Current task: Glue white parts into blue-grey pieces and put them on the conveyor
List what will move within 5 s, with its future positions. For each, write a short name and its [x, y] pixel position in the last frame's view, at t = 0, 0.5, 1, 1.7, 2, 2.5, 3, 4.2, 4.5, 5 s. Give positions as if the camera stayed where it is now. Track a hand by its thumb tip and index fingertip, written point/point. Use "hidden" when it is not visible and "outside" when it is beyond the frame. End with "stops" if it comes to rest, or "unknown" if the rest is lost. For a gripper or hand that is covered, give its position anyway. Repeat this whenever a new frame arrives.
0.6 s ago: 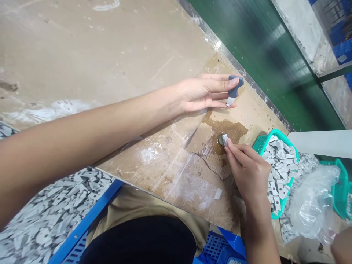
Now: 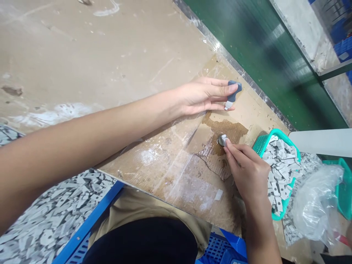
blue-grey plastic piece: [233, 90] [244, 111] [256, 138] [259, 143] [253, 143] [255, 138] [226, 93] hidden hidden hidden
small white part: [224, 139] [265, 139] [266, 142] [263, 141] [280, 141] hidden hidden hidden hidden hidden
left hand: [240, 89]/[236, 89] [241, 124]/[243, 114] [244, 144]/[252, 139] [249, 151]/[256, 144] [244, 150]/[249, 144] [247, 145]/[254, 136] [222, 87]/[239, 91] [247, 63]/[241, 67] unknown
right hand: [229, 150]/[222, 141] [263, 156]/[274, 142] [266, 159]/[280, 145] [261, 158]/[266, 143] [256, 157]/[256, 142] [264, 157]/[275, 139] [268, 160]/[257, 155] [260, 157]/[261, 150] [255, 154]/[257, 151] [301, 152]/[301, 144]

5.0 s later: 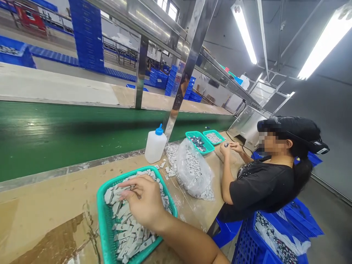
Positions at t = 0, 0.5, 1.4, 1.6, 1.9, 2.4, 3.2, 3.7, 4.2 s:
small white part: [119, 191] [132, 185] hidden hidden hidden [58, 261] outside outside outside
right hand: [119, 193]/[114, 188] [130, 184]/[134, 179] unknown

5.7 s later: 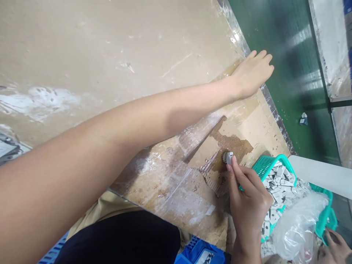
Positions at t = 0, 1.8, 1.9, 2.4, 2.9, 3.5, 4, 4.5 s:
blue-grey plastic piece: [304, 119] [314, 99] [316, 97] [269, 108] [263, 146] [251, 175] [247, 170] [236, 163]
small white part: [229, 158] [197, 137] [197, 136] [206, 138] [229, 146] [232, 153] [232, 151] [224, 147]
left hand: [255, 76]/[265, 80] [302, 100]/[308, 95] [302, 99]/[309, 94] [263, 107]/[270, 108] [258, 161]/[256, 149] [250, 193]/[256, 182] [251, 192]/[256, 180] [248, 186]/[251, 181]
right hand: [232, 170]/[230, 158] [235, 168]/[232, 152] [235, 169]/[232, 153] [236, 170]/[228, 155] [260, 185]/[258, 168] [266, 196]/[279, 191] [267, 197]/[284, 196] [259, 193]/[266, 186]

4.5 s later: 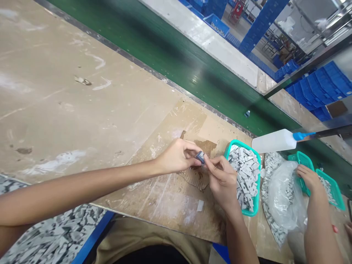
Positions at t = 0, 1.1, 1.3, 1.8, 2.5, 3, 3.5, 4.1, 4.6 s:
blue-grey plastic piece: [200, 157] [177, 135] [180, 119] [185, 84] [168, 75] stops
blue-grey plastic piece: [247, 114] [247, 114] [247, 114] [247, 114] [241, 100] [244, 99] [207, 134] [190, 129] [192, 130]
small white part: [202, 154] [181, 129] [185, 118] [189, 86] [171, 74] stops
small white part: hidden hidden hidden hidden [245, 154] [247, 156] [209, 157] [194, 156] [193, 157]
left hand: [202, 164]/[204, 161] [196, 140]/[196, 133] [202, 125]/[199, 116] [199, 91]/[197, 84] [218, 100]/[225, 100] [221, 101]/[218, 96] [203, 130]/[200, 129] [200, 130]/[198, 126] [200, 132]/[198, 127]
right hand: [212, 167]/[200, 155] [245, 163]/[237, 156] [238, 160]/[235, 153] [236, 157]/[231, 155] [246, 157]/[241, 147] [247, 162]/[243, 156] [211, 163]/[209, 155] [197, 162]/[195, 157] [197, 162]/[193, 157]

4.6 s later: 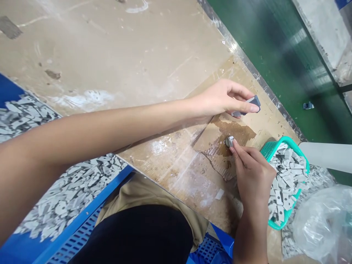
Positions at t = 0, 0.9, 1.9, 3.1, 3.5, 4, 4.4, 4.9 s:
blue-grey plastic piece: [253, 104] [255, 112] [253, 145] [220, 115] [221, 76] [229, 20] outside outside
blue-grey plastic piece: [309, 106] [309, 106] [309, 106] [309, 106] [309, 106] [309, 106] [253, 34] [235, 93]
small white part: [231, 141] [242, 142] [244, 141] [223, 109] [225, 74] [232, 24] outside outside
left hand: [260, 111]/[255, 104] [254, 121]/[253, 113] [258, 156]/[258, 146] [239, 120]/[247, 113] [251, 74]/[251, 67] [253, 20]/[254, 6] [266, 44]/[270, 35] [268, 97]/[276, 82]
right hand: [235, 149]/[229, 141] [255, 153]/[252, 140] [266, 162]/[269, 145] [319, 175]/[320, 155] [289, 170]/[286, 155] [283, 156]/[282, 150] [297, 162]/[286, 150] [320, 171]/[301, 155]

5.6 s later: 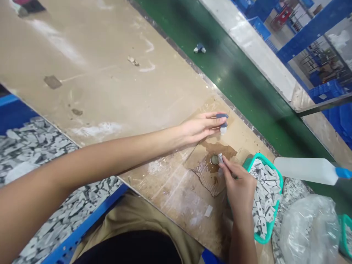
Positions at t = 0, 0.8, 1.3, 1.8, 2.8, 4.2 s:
blue-grey plastic piece: [222, 120] [219, 123] [227, 133] [229, 159] [228, 156] [291, 104]
small white part: [221, 158] [214, 158] [228, 158] [238, 161] [230, 154] [247, 92]
left hand: [224, 120]/[226, 115] [227, 121]/[229, 118] [232, 139]/[230, 132] [229, 169]/[233, 159] [233, 167]/[228, 156] [244, 96]/[242, 89]
right hand: [222, 164]/[221, 158] [217, 164]/[215, 160] [231, 166]/[230, 158] [242, 171]/[245, 163] [237, 170]/[227, 155] [262, 176]/[261, 163]

